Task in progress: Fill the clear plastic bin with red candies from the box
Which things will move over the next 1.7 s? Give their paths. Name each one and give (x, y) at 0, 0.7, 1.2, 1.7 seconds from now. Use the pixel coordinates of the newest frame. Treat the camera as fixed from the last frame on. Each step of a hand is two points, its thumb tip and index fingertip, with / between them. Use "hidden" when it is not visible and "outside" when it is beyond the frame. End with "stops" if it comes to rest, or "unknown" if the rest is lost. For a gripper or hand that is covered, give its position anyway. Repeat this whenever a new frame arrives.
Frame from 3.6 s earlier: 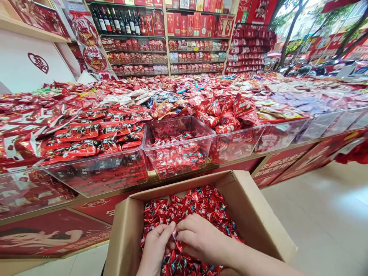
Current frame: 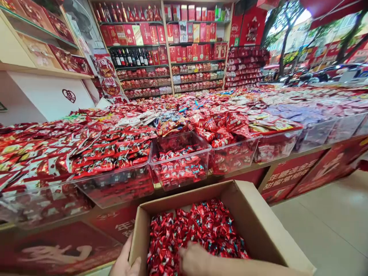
open cardboard box of red candies: (204, 234) (205, 257) (201, 251) (197, 244)
left hand: (137, 254)/(140, 230) outside/(126, 245) unknown
right hand: (195, 272)/(193, 267) (185, 228)/(182, 226) (174, 222)/(172, 216) (176, 224)/(183, 222)

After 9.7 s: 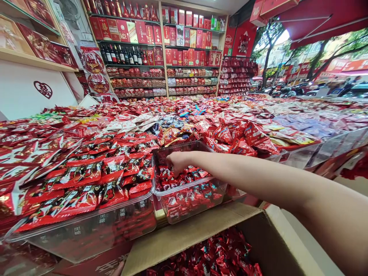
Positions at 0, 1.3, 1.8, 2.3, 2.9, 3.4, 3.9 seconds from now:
right hand: (174, 169)/(171, 163) (182, 172)/(180, 165) outside outside outside/(213, 274) outside outside

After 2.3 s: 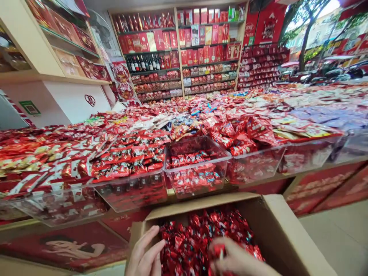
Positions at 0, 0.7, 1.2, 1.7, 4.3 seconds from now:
small bunch of red wrapped candies: (218, 251) (210, 246) (205, 247) (200, 244) hidden
left hand: (157, 252)/(164, 240) (200, 242)/(196, 235) (203, 250)/(198, 242) (185, 232)/(197, 231) (161, 232)/(163, 223)
right hand: (213, 265)/(210, 257) (213, 241)/(208, 234) (213, 267)/(205, 239) (209, 248)/(206, 248) (184, 161)/(186, 160)

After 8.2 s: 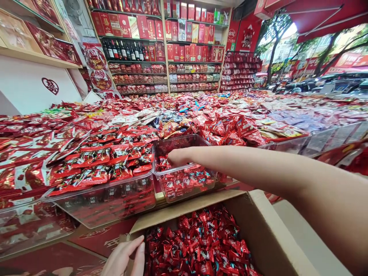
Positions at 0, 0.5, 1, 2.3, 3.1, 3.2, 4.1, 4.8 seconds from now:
right hand: (162, 161)/(166, 158) outside outside/(201, 263) (220, 244)/(216, 242) (184, 254)/(182, 252) (184, 254)/(181, 250) (175, 261)/(175, 256) (190, 244)/(190, 252)

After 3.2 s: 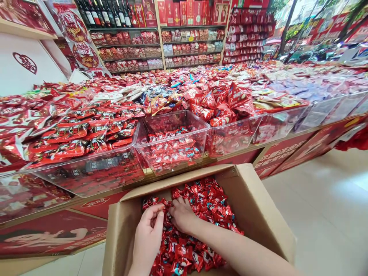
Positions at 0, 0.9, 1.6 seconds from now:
left hand: (163, 212)/(163, 207) (162, 213)/(160, 206) (172, 216)/(165, 203)
right hand: (173, 216)/(172, 214) (166, 222)/(166, 219) (173, 208)/(174, 214)

